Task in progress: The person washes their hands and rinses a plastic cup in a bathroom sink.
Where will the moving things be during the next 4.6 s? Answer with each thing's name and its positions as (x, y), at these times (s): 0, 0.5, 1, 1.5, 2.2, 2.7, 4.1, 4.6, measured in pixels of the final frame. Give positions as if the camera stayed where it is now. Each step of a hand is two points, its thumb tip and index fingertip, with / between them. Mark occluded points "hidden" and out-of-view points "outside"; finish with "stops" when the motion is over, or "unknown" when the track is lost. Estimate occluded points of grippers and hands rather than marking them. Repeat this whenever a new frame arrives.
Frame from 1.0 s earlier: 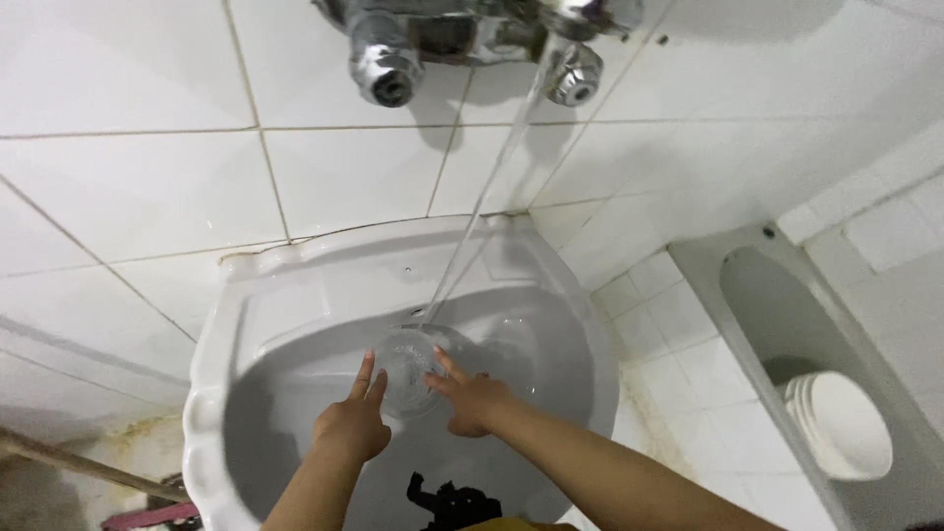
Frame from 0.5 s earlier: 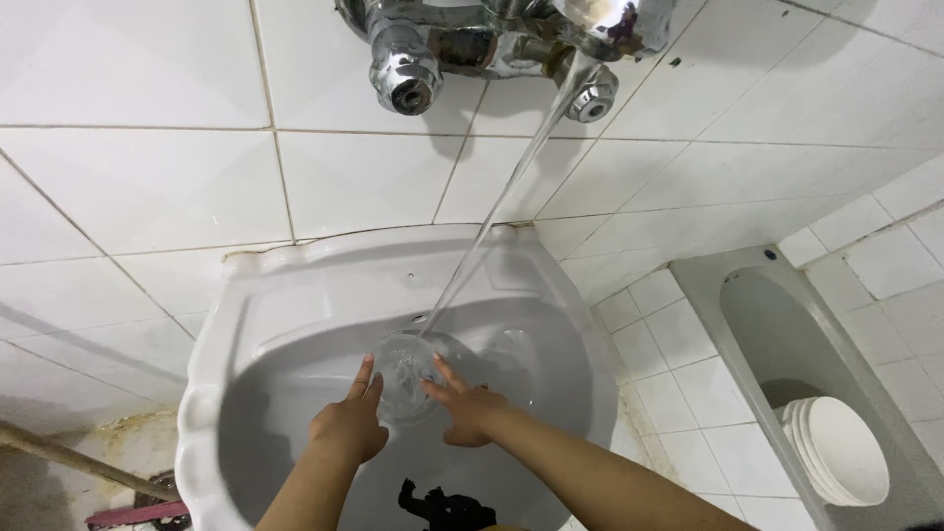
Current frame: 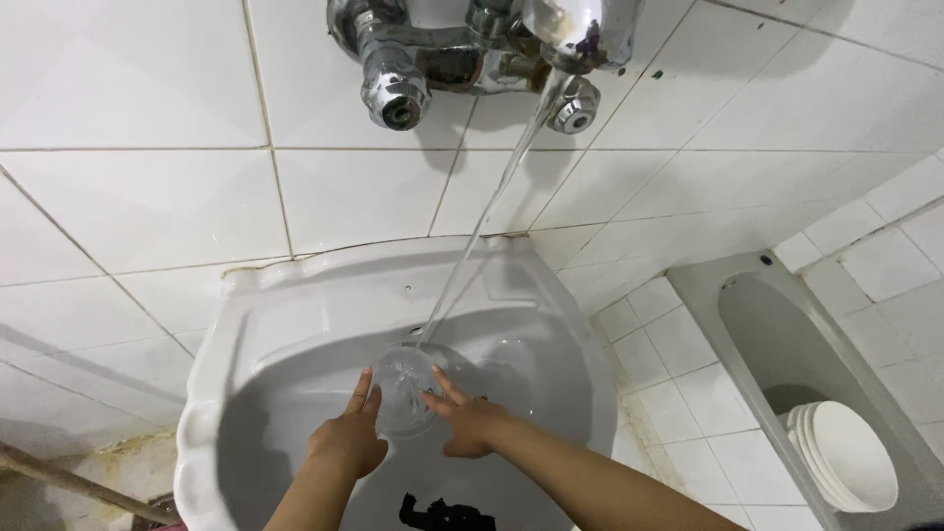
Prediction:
clear plastic cup: (403, 386) (405, 386) (407, 388) (397, 406) (491, 415) (616, 314) (489, 379) (416, 392)
left hand: (370, 448)/(370, 390) (371, 447)/(370, 391) (356, 454)/(367, 393) (386, 462)/(391, 442) (521, 463)/(507, 448) outside/(458, 526) outside outside
right hand: (453, 455)/(425, 394) (456, 454)/(425, 393) (484, 474)/(462, 402) (533, 454)/(518, 419) (513, 415)/(506, 397) (627, 289)/(629, 270) (504, 345)/(504, 349) (450, 394)/(444, 372)

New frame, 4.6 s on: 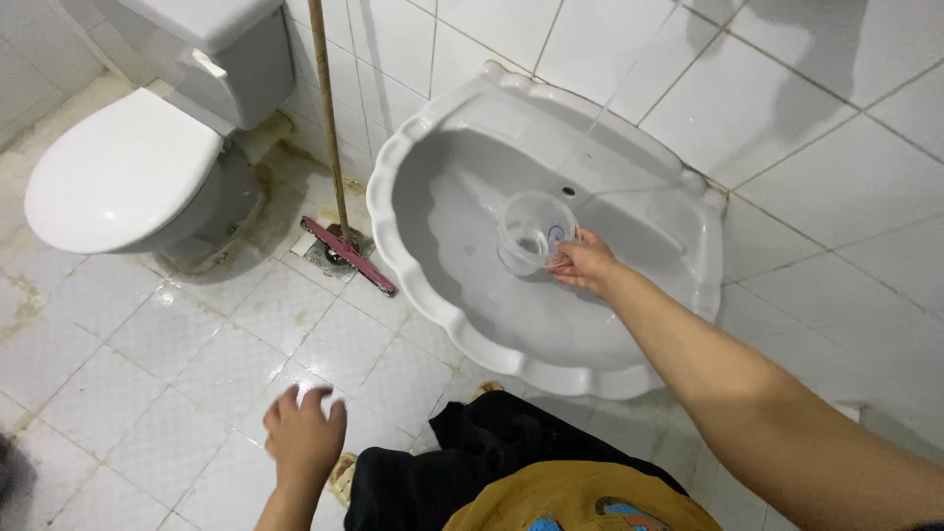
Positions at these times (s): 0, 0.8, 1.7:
clear plastic cup: (534, 233) (537, 253) (532, 214)
left hand: (338, 407)/(325, 394) (468, 255)/(463, 238) (476, 238)/(507, 221)
right hand: (556, 246)/(563, 238) (562, 257)/(570, 252) (523, 273)/(547, 239)

